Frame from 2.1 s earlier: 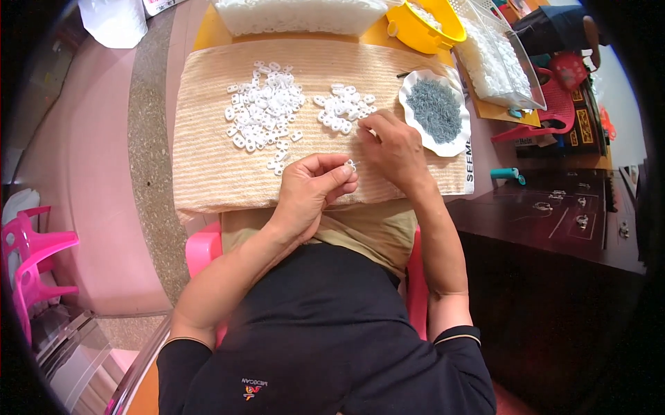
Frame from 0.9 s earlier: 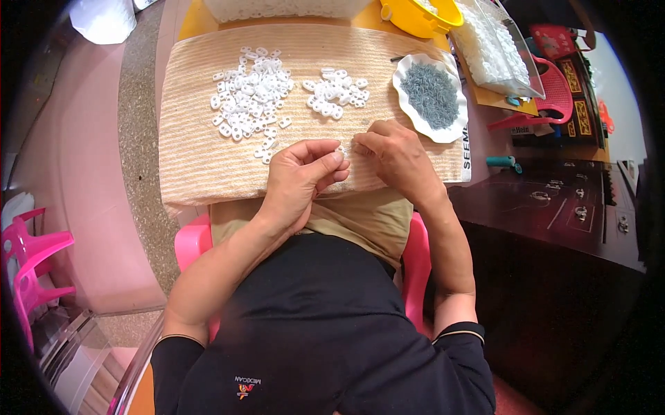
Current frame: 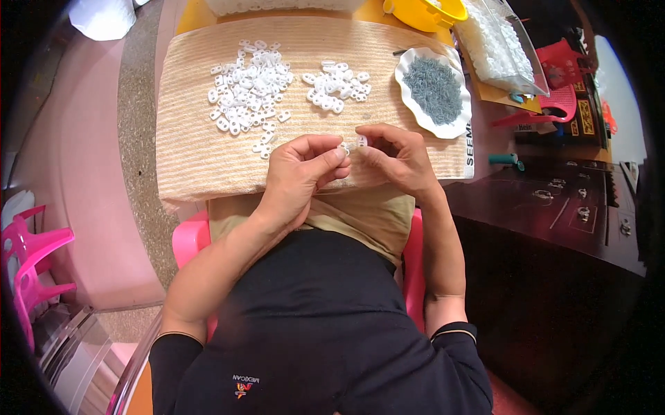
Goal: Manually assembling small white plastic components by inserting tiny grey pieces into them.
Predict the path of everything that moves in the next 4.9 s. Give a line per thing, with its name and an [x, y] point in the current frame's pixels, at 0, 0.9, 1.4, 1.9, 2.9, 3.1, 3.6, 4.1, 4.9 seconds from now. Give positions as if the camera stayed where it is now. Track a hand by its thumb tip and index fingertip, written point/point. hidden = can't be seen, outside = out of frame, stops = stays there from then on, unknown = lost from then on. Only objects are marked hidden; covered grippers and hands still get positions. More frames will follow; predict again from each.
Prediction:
small translucent plastic insert: [344, 148] [348, 154] [350, 155] [348, 157] [350, 158] [352, 158] [355, 162] [354, 165] [369, 151]
white two-hole plastic shell: [362, 141] [362, 149] [364, 151] [361, 153] [357, 159] [359, 159] [363, 162] [360, 167] [374, 149]
left hand: [338, 150]/[340, 143] [343, 154]/[345, 149] [343, 156]/[346, 151] [345, 155]/[347, 153] [346, 161]/[348, 155] [347, 161]/[348, 155] [350, 162]/[350, 157] [350, 165]/[346, 166] [347, 156]/[348, 160]
right hand: [365, 152]/[361, 134] [364, 157]/[356, 138] [366, 160]/[357, 141] [364, 161]/[355, 142] [362, 167]/[350, 148] [364, 167]/[351, 148] [368, 173]/[353, 150] [360, 178]/[349, 159] [376, 149]/[372, 143]

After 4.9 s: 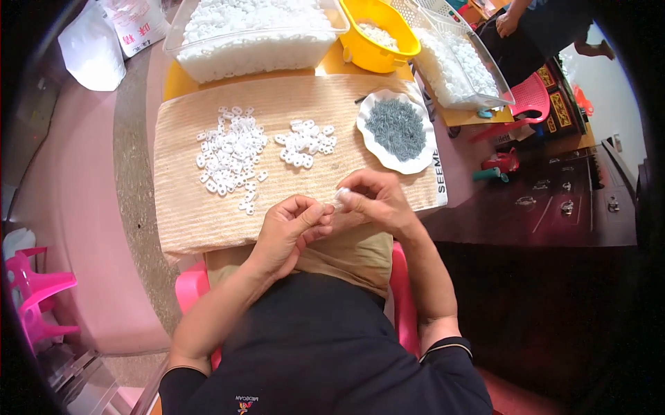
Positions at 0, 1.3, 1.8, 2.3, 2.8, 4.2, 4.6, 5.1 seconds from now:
tiny grey spring: hidden hidden [345, 163] hidden hidden [356, 181] [347, 186] [338, 192]
small translucent plastic insert: hidden hidden hidden hidden hidden [325, 185] [324, 190] [328, 198]
left hand: [319, 206]/[321, 208] [314, 202]/[316, 205] [316, 204]/[317, 206] [328, 157]/[327, 151] [323, 152]/[319, 152] [325, 190]/[322, 185] [319, 196]/[321, 186] [322, 198]/[324, 196]
right hand: [345, 195]/[341, 190] [341, 169]/[343, 165] [350, 162]/[351, 158] [360, 181]/[356, 173] [373, 182]/[370, 179] [360, 183]/[357, 184] [352, 189]/[350, 190] [342, 197]/[341, 196]

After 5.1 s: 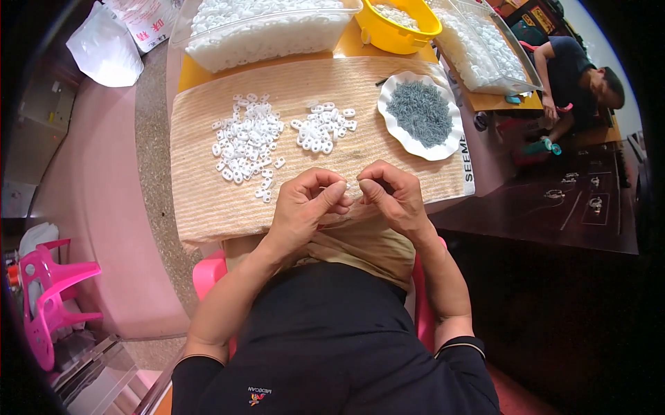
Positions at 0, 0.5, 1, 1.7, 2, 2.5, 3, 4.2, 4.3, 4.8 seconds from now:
tiny grey spring: [357, 179] [350, 189] [348, 196] [348, 192] [348, 191] [348, 191] [347, 192] [341, 180] [340, 178] hidden
small translucent plastic insert: [347, 186] [347, 191] [345, 198] [346, 194] [346, 193] [344, 193] [344, 195] [335, 183] [334, 182] [331, 178]
left hand: [340, 186]/[343, 184] [341, 190]/[343, 185] [343, 196]/[344, 192] [340, 194]/[344, 185] [340, 194]/[345, 186] [340, 194]/[343, 185] [341, 196]/[344, 188] [331, 186]/[332, 179] [330, 185]/[332, 178] [324, 180]/[327, 172]
right hand: [362, 184]/[361, 184] [357, 192]/[357, 192] [354, 199]/[354, 197] [355, 191]/[352, 191] [355, 192]/[351, 193] [354, 192]/[351, 192] [351, 194]/[350, 196] [342, 137]/[340, 130] [341, 137]/[339, 131] [350, 174]/[343, 162]

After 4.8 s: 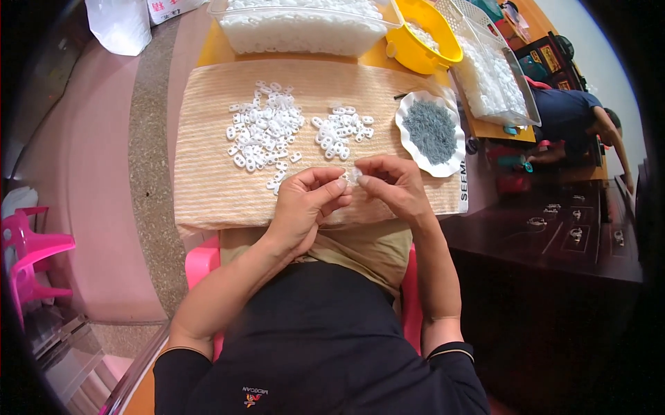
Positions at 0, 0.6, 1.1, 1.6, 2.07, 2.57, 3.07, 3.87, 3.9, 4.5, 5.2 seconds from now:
small translucent plastic insert: [346, 179] [345, 181] [350, 185] [349, 188] [350, 188] [351, 190] [352, 192] [354, 191] [354, 191] [353, 197] [354, 197]
white two-hole plastic shell: [354, 174] [352, 184] [360, 182] [363, 183] [362, 186] [358, 189] [358, 191] [360, 191] [359, 190] [360, 196] [359, 197]
left hand: [340, 180]/[343, 174] [340, 183]/[343, 175] [343, 187]/[346, 179] [344, 189]/[346, 182] [345, 189]/[346, 182] [348, 191]/[350, 185] [348, 192]/[351, 188] [348, 191]/[352, 188] [348, 191]/[352, 188] [346, 196]/[350, 192] [347, 198]/[351, 195]
right hand: [364, 178]/[357, 166] [357, 191]/[350, 174] [363, 190]/[356, 172] [365, 191]/[358, 174] [365, 194]/[359, 176] [360, 197]/[355, 179] [360, 199]/[354, 181] [361, 200]/[355, 182] [362, 201]/[355, 182] [363, 205]/[354, 187] [362, 205]/[355, 189]

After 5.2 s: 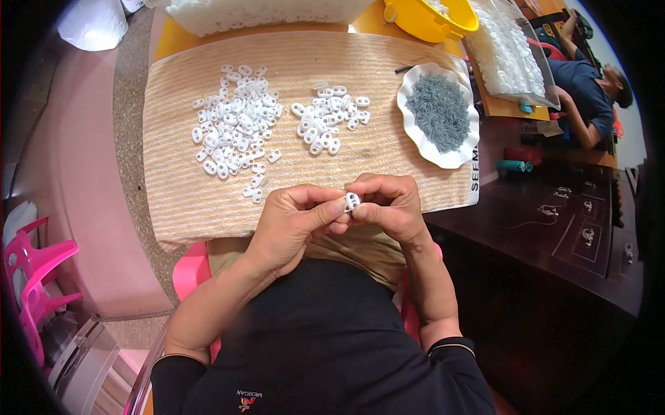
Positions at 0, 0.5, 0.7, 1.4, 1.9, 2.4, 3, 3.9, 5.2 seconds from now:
white two-hole plastic shell: [352, 201] [350, 202] [350, 202] [348, 198] [351, 201] [351, 206] [353, 216] [360, 196] hidden
left hand: [337, 203]/[343, 197] [337, 202]/[341, 196] [337, 203]/[342, 196] [335, 198]/[337, 194] [341, 198]/[343, 192] [339, 205]/[342, 198] [342, 217]/[341, 216] [342, 204]/[342, 207] [330, 186]/[329, 185]
right hand: [355, 210]/[347, 191] [353, 211]/[345, 189] [353, 212]/[345, 189] [351, 209]/[344, 191] [351, 212]/[345, 188] [346, 222]/[343, 195] [348, 224]/[350, 203] [359, 199]/[360, 191] [372, 152]/[375, 148]

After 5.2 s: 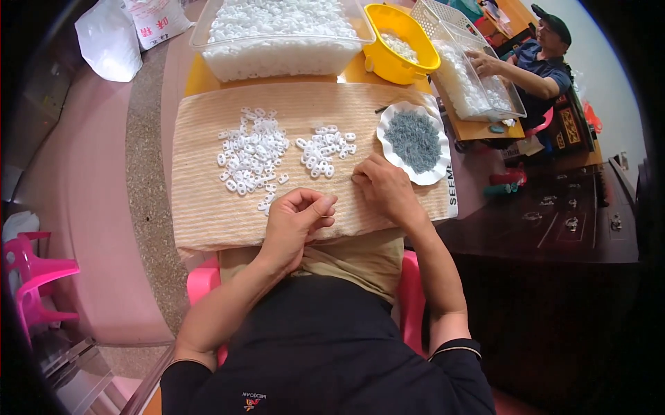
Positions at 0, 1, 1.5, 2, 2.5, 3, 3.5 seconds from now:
tiny grey spring: hidden hidden hidden [371, 197] [356, 201] stops
left hand: [328, 200]/[327, 201] [348, 180]/[344, 174] [340, 153]/[338, 152] [350, 187]/[350, 182] [344, 204]/[344, 198] stops
right hand: [360, 177]/[362, 174] [371, 204]/[371, 202] [375, 209]/[378, 205] [374, 205]/[375, 202] [362, 206]/[361, 203] stops

